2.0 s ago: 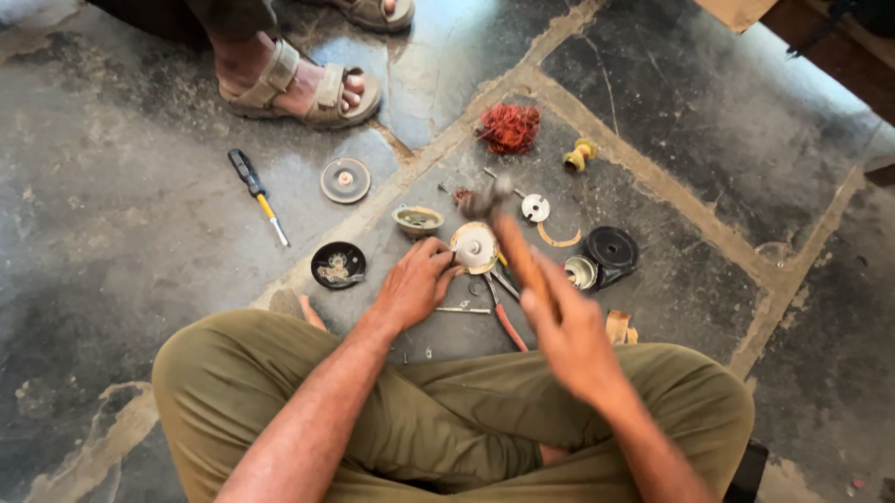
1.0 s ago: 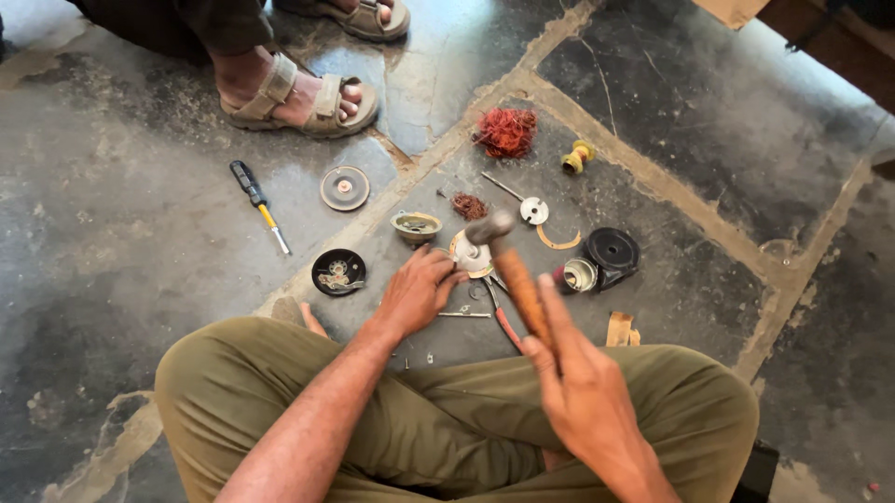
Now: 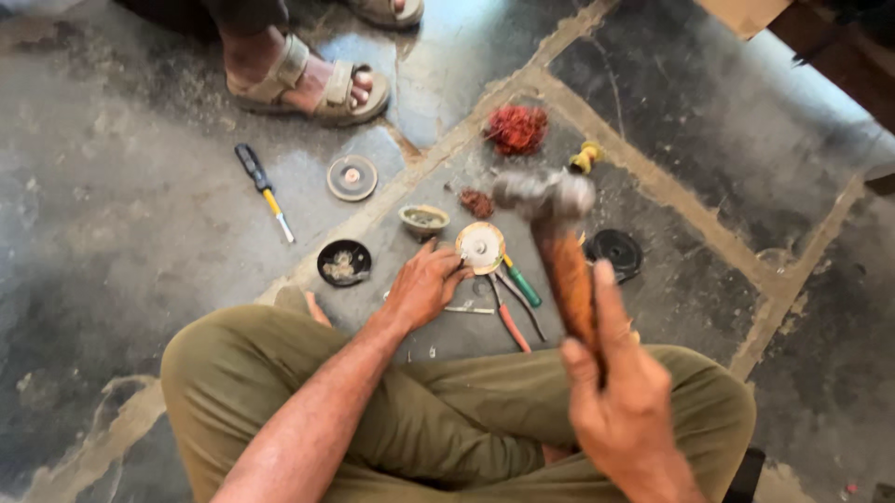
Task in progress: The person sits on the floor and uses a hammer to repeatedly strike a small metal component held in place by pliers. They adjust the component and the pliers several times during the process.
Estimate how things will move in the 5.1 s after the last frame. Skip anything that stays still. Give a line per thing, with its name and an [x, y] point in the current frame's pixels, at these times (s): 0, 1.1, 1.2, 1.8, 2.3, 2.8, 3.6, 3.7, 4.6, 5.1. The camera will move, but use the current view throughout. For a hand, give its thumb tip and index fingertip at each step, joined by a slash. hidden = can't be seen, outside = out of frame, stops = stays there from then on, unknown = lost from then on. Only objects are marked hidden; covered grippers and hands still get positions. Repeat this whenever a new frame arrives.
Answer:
ball-peen hammer with wooden handle: [566, 272] [532, 222] [520, 224] [506, 242] [534, 232] [505, 290] [519, 278] [503, 275] [573, 242] [576, 276]
right hand: [558, 339]/[588, 272] [532, 251]/[547, 213] [522, 258]/[539, 223] [506, 276]/[525, 240] [531, 249]/[545, 227] [520, 349]/[531, 276] [528, 339]/[545, 270] [519, 336]/[528, 266] [566, 297]/[598, 238] [574, 286]/[579, 256]

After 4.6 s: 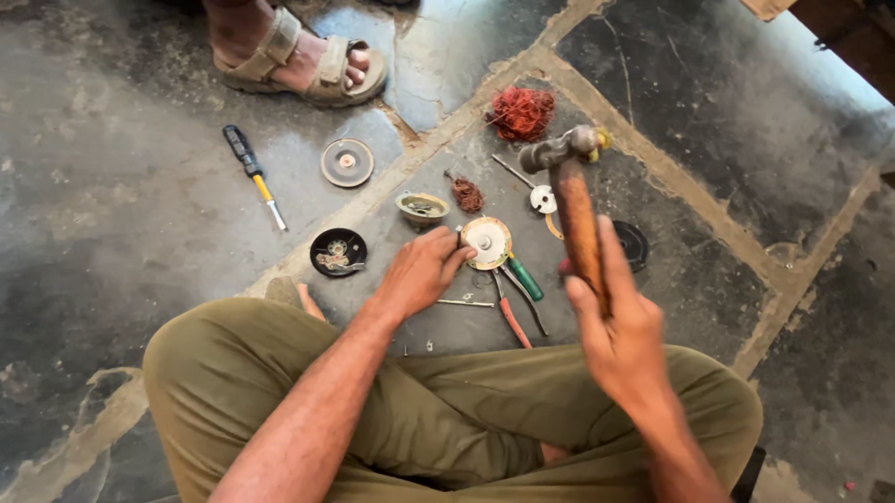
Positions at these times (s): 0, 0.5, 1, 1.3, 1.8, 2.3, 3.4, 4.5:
ball-peen hammer with wooden handle: [579, 228] [580, 262] [524, 296] [581, 288] [607, 278] [578, 279] [572, 237] [554, 239]
right hand: [570, 285]/[605, 224] [578, 273]/[583, 241] [528, 347]/[546, 283] [574, 354]/[614, 287] [584, 342]/[635, 276] [563, 338]/[602, 270] [567, 240]/[563, 217] [548, 285]/[577, 229]

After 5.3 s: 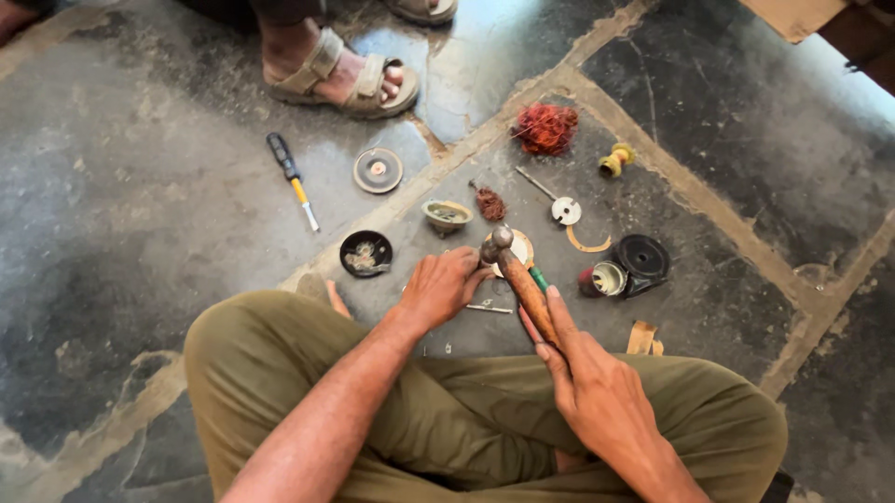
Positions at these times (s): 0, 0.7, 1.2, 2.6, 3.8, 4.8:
ball-peen hammer with wooden handle: [527, 291] [566, 261] [576, 256] [564, 232] [554, 251] [554, 251]
small grey metal component: [481, 265] [483, 264] [486, 268] [502, 272] [464, 269] [467, 261]
left hand: [491, 274]/[475, 271] [491, 277]/[476, 271] [493, 276]/[480, 270] [503, 279]/[491, 271] [449, 286]/[453, 236] [453, 274]/[455, 237]
right hand: [542, 353]/[556, 285] [578, 336]/[607, 265] [587, 332]/[619, 259] [555, 272]/[575, 224] [500, 262]/[509, 257] [488, 277]/[496, 273]

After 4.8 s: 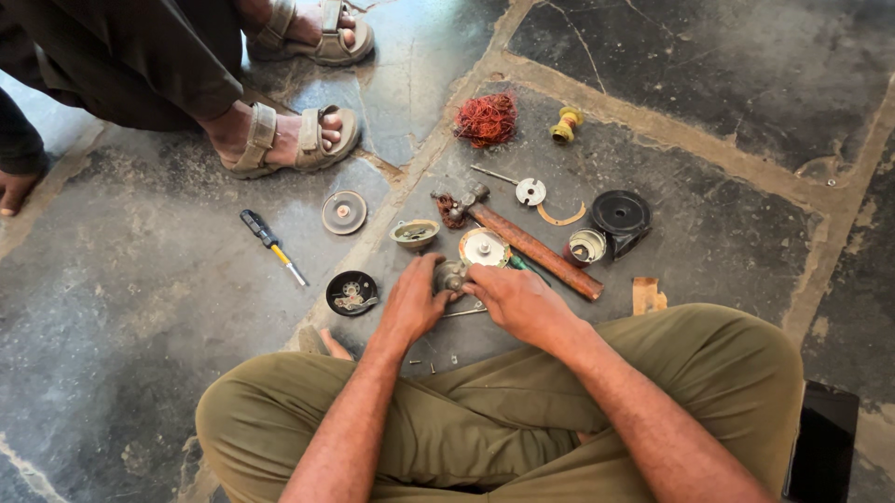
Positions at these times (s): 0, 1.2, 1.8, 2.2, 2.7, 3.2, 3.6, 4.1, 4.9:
ball-peen hammer with wooden handle: [526, 246] [526, 246] [526, 246] [526, 246] [518, 245] [532, 211] [588, 249] [569, 335] [506, 305]
small grey metal component: [452, 278] [453, 284] [459, 282] [463, 278] [465, 278] [467, 278] [473, 281] [476, 286] [479, 285]
left hand: [449, 293]/[440, 258] [459, 295]/[459, 266] [467, 294]/[467, 275] [468, 295]/[468, 281] [473, 292]/[469, 284] [477, 292]/[466, 284] [485, 295]/[469, 285] stops
right hand: [468, 290]/[476, 283] [467, 290]/[473, 281] [465, 291]/[470, 279] [476, 273]/[480, 251] [510, 260]/[521, 234] [523, 217]/[535, 199] [582, 287]/[585, 240] [572, 385]/[581, 329] [530, 347]/[521, 281]

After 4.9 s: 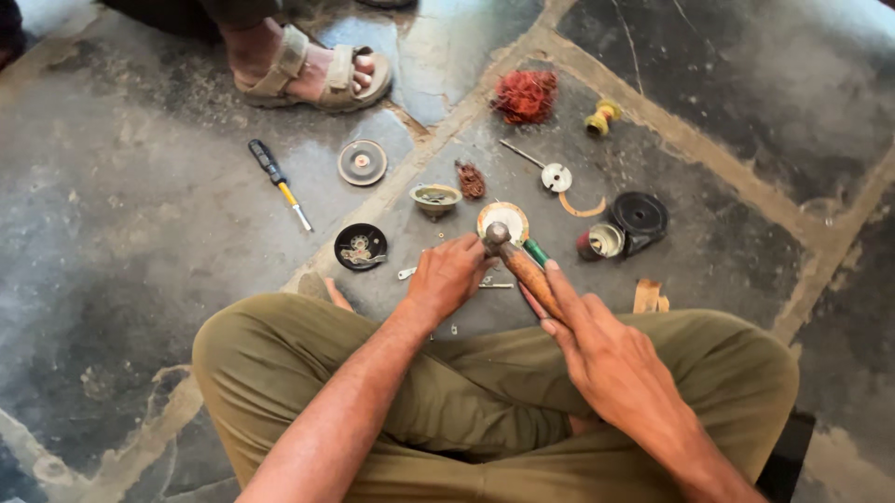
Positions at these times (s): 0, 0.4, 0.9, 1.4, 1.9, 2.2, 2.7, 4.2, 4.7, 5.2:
ball-peen hammer with wooden handle: [531, 278] [524, 273] [534, 267] [561, 277] [532, 270] [537, 276] [553, 279] [544, 273] [582, 262] [606, 253]
right hand: [548, 324]/[552, 256] [544, 313]/[544, 245] [547, 308]/[553, 243] [572, 323]/[583, 254] [547, 323]/[553, 258] [551, 320]/[557, 251] [558, 322]/[569, 257] [566, 333]/[574, 265] [581, 309]/[599, 235] [590, 306]/[626, 236]

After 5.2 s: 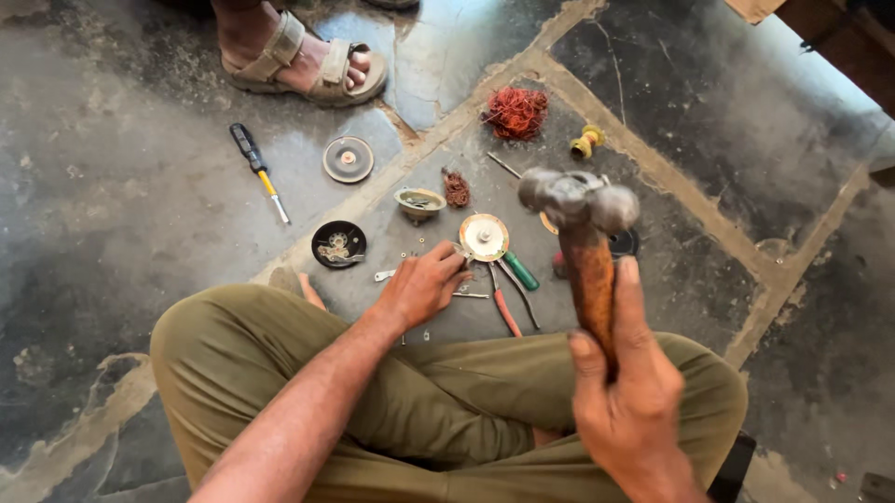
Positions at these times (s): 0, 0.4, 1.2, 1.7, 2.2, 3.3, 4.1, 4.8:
ball-peen hammer with wooden handle: [590, 279] [581, 271] [568, 284] [509, 222] [527, 247] stops
left hand: [468, 274]/[459, 264] [469, 274]/[462, 263] [470, 277]/[464, 266] [469, 273]/[460, 260] [458, 283]/[458, 258] [436, 279]/[452, 240] [440, 276]/[455, 239] [450, 274]/[453, 240]
right hand: [570, 330]/[613, 267] [572, 325]/[604, 256] [549, 324]/[563, 263] [512, 241]/[521, 197] [468, 255]/[475, 244] [477, 260]/[478, 260] [464, 270]/[469, 263] [459, 270]/[464, 265]

